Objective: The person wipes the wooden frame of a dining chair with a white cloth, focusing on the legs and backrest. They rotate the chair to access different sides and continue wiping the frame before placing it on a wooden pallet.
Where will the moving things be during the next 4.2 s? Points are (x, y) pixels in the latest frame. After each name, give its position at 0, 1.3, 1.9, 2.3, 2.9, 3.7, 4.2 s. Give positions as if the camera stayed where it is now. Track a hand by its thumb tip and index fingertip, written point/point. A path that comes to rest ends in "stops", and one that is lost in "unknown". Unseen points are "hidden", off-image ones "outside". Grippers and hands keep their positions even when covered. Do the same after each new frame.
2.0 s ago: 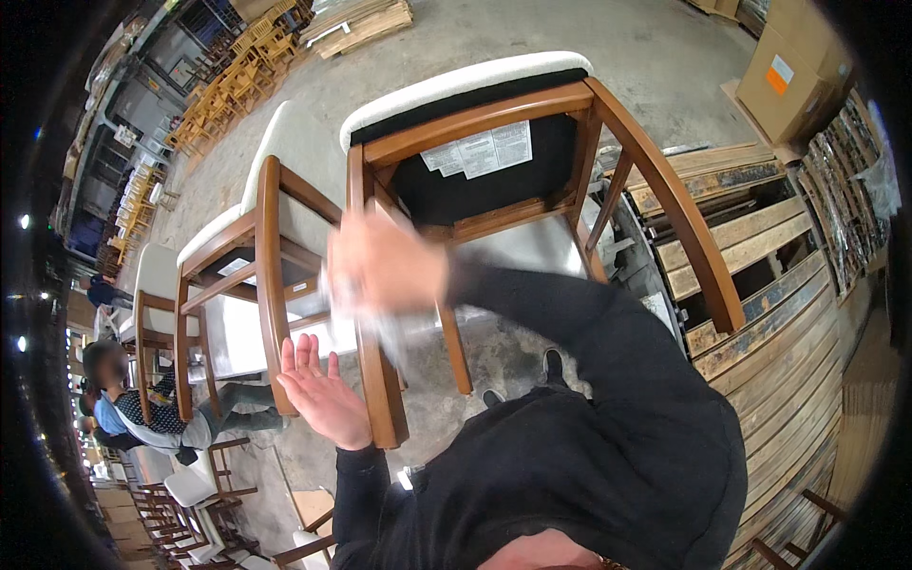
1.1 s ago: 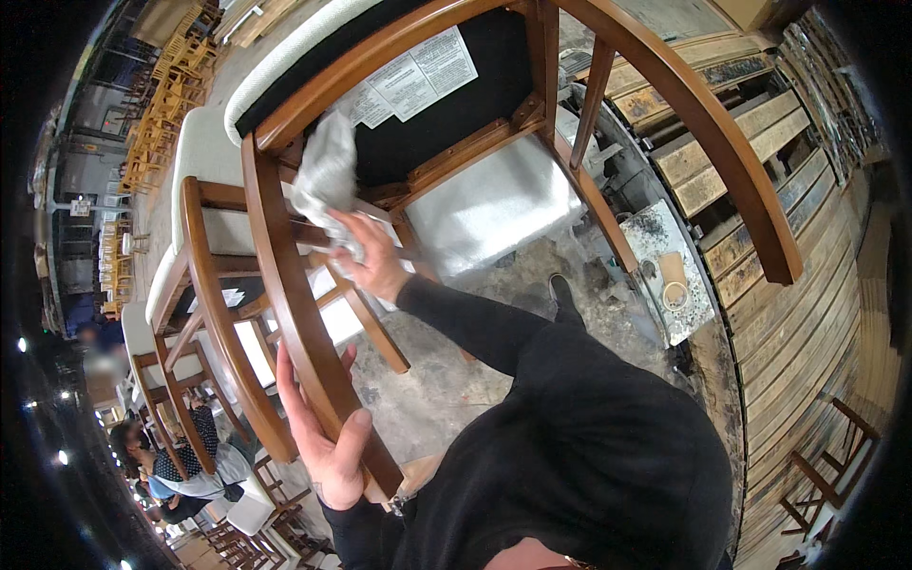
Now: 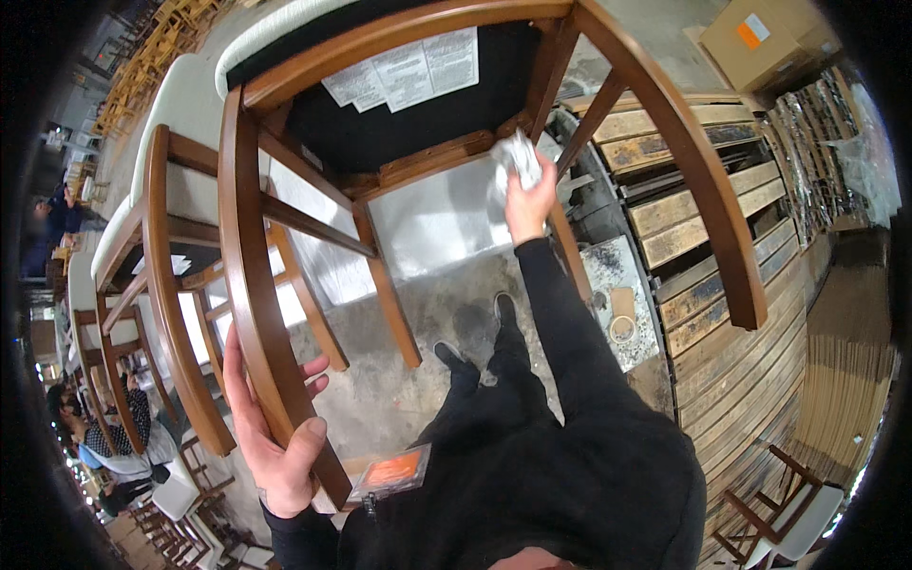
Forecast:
white cloth: (516, 161) (498, 122) (480, 139) (509, 34) (314, 131) (392, 160) (363, 173)
left hand: (312, 427)/(232, 327) (321, 406)/(238, 328) (318, 405)/(241, 310) (318, 398)/(244, 301) (309, 411)/(236, 311) (312, 415)/(234, 320) (317, 399)/(234, 318)
right hand: (516, 165)/(540, 148) (511, 134)/(508, 111) (500, 134)/(500, 119) (521, 18)/(519, 3) (293, 152)/(301, 122) (400, 174)/(401, 150) (372, 186)/(367, 167)

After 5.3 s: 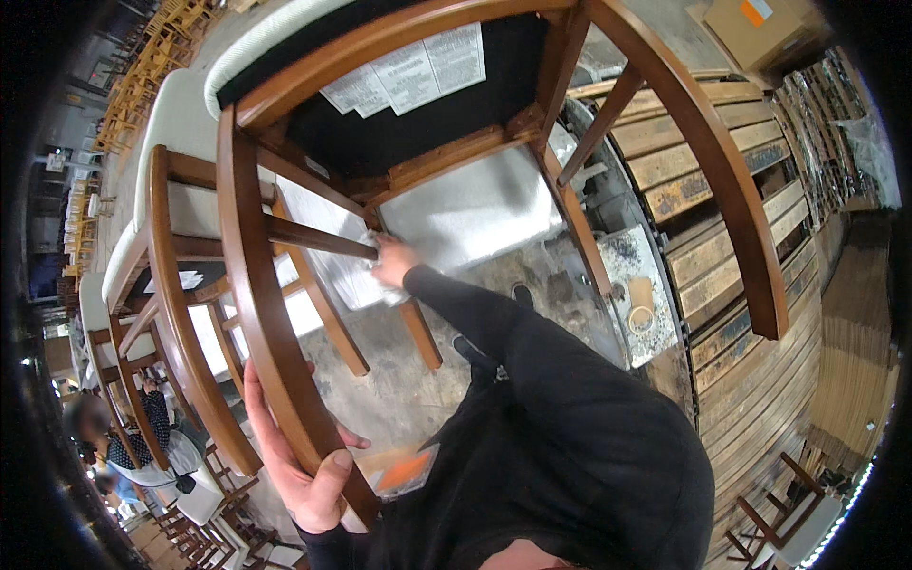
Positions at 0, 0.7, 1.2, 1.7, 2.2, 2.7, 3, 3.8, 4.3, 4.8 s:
white cloth: (385, 264) (457, 363) (740, 282) (726, 236) (757, 233) (744, 354) (214, 485) (142, 183) (140, 282) (145, 274)
left hand: (342, 459)/(248, 361) (317, 387)/(257, 319) (311, 386)/(263, 312) (303, 402)/(254, 327) (322, 388)/(266, 331) (189, 468)/(213, 463) (132, 409)/(124, 410) (164, 415)/(152, 409) (161, 425)/(144, 404) (162, 427)/(146, 403)
right hand: (366, 266)/(367, 232) (442, 352)/(442, 334) (697, 323)/(745, 293) (736, 302)/(737, 285) (756, 277)/(775, 251) (745, 355)/(776, 335) (254, 504)/(225, 485) (148, 186)/(139, 170) (150, 277)/(131, 280) (152, 270)/(129, 263)

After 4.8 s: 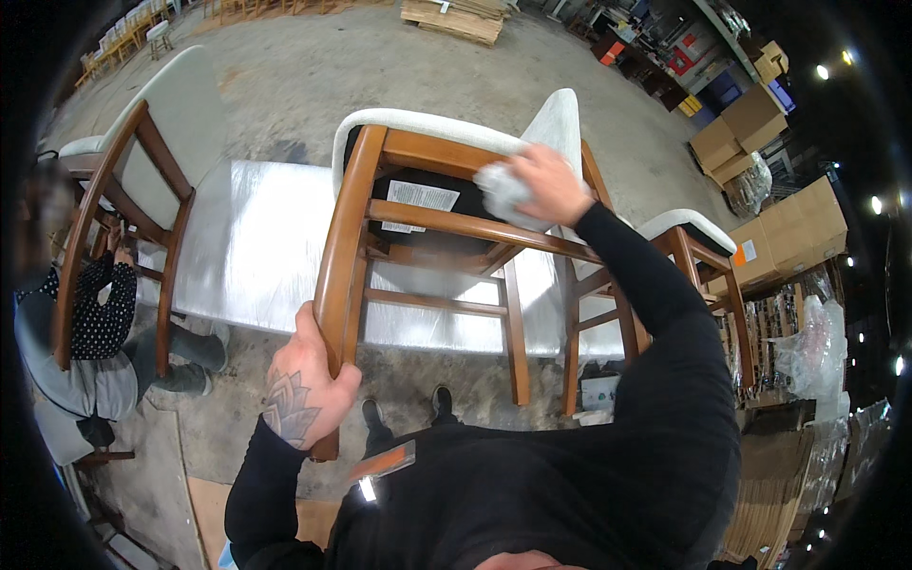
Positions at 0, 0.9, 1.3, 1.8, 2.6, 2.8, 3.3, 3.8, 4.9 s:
white cloth: (503, 192) (455, 162) (468, 225) (418, 206) (511, 231) (527, 281) (369, 190) (367, 210) (382, 186)
left hand: (342, 367)/(303, 306) (336, 363)/(310, 301) (328, 356)/(307, 299) (331, 356)/(312, 299) (324, 353)/(305, 300) (327, 356)/(306, 297) (316, 372)/(294, 304) (330, 378)/(302, 301) (326, 376)/(303, 298)
right hand: (520, 202)/(509, 167) (456, 159)/(483, 120) (474, 245)/(477, 212) (403, 217)/(404, 209) (492, 242)/(494, 229) (511, 290)/(529, 274) (355, 204)/(371, 198) (342, 226)/(349, 219) (374, 184)/(386, 185)

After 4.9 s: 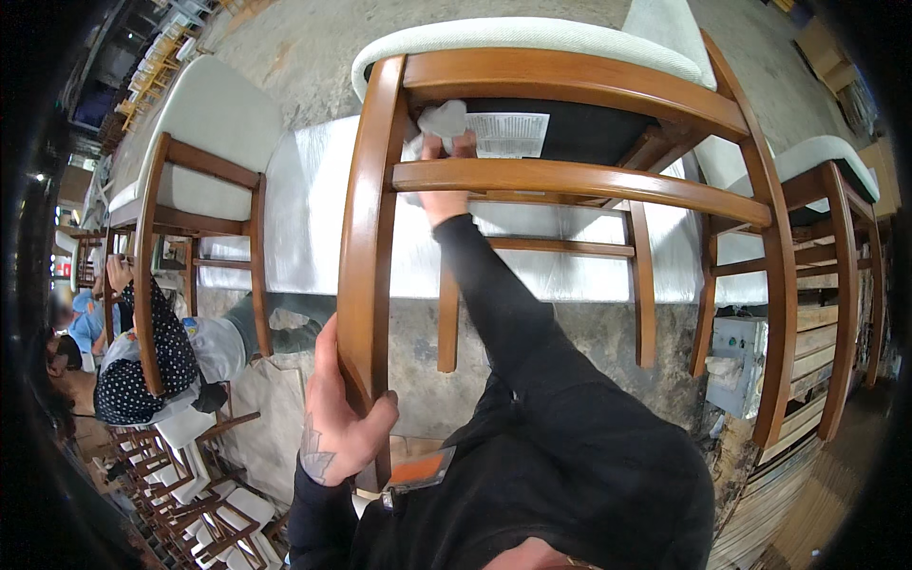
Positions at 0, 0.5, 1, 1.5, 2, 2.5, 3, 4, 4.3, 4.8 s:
white cloth: (445, 123) (449, 124) (445, 119) (451, 129) (446, 210) (438, 217) (461, 243) (495, 245) (510, 233) (491, 205)
left hand: (380, 400)/(342, 310) (383, 394)/(344, 311) (393, 387)/(344, 306) (392, 384)/(343, 304) (374, 394)/(338, 314) (365, 400)/(319, 317) (366, 410)/(318, 323) (385, 416)/(339, 324) (394, 408)/(345, 317) (394, 404)/(347, 316)
right hand: (432, 125)/(452, 120) (434, 113)/(459, 109) (423, 117)/(456, 93) (431, 121)/(447, 120) (447, 185)/(450, 181) (434, 196)/(441, 186) (466, 195)/(475, 182) (456, 198)/(463, 185) (497, 200)/(503, 185) (483, 210)/(476, 199)

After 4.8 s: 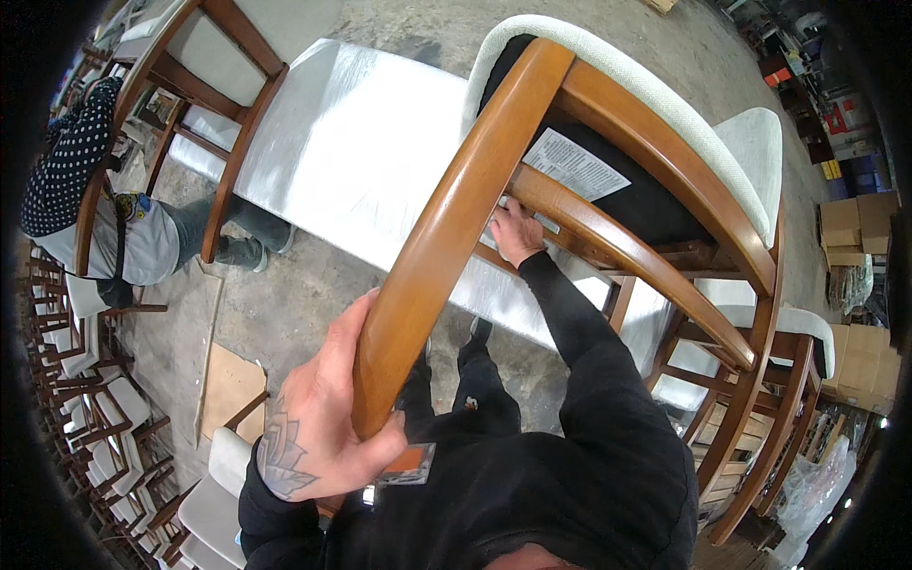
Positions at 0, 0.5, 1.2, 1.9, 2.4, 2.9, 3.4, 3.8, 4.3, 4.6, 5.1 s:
white cloth: (502, 217) (481, 220) (585, 271) (551, 252) (553, 259) (607, 234) (628, 230) (528, 319) (581, 381) (611, 282) (652, 223)
left hand: (384, 416)/(365, 294) (381, 435)/(354, 300) (376, 420)/(346, 289) (355, 402)/(346, 283) (352, 400)/(335, 279) (359, 390)/(354, 279) (359, 385)/(355, 278) (395, 402)/(383, 324) (569, 393)/(566, 353) (617, 280)/(614, 255) (659, 259)/(659, 232)
right hand: (492, 217)/(491, 204) (476, 206)/(484, 199) (582, 276)/(592, 270) (587, 243)/(583, 244) (599, 248)/(592, 246) (651, 252)/(645, 240) (629, 237)/(636, 237) (550, 304)/(553, 292) (577, 432)/(579, 396) (702, 507)/(743, 484) (698, 450)/(753, 406)

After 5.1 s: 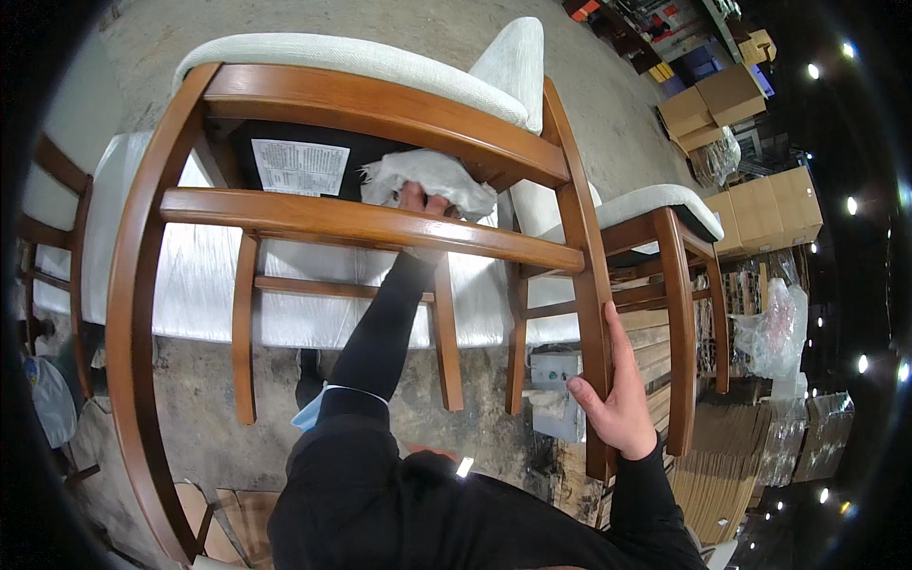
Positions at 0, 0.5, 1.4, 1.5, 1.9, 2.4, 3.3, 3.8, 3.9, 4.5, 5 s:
white cloth: (425, 181) (404, 183) (400, 165) (403, 167) (401, 168) (415, 176) (429, 172) (302, 269) (302, 274) (295, 279) (429, 300)
left hand: (449, 212)/(436, 186) (426, 209)/(413, 188) (422, 129)/(402, 100) (432, 130)/(415, 99) (418, 122)/(408, 93) (430, 181)/(429, 147) (442, 176)/(412, 146) (303, 299)/(290, 270) (303, 302)/(294, 272) (300, 292)/(299, 276) (435, 302)/(440, 292)
right hand: (574, 384)/(616, 309) (569, 390)/(609, 310) (536, 378)/(590, 299) (538, 377)/(590, 298) (536, 374)/(586, 297) (563, 384)/(608, 307) (564, 383)/(606, 308) (567, 388)/(606, 310) (567, 390)/(606, 311) (572, 384)/(610, 306) (572, 378)/(612, 306)

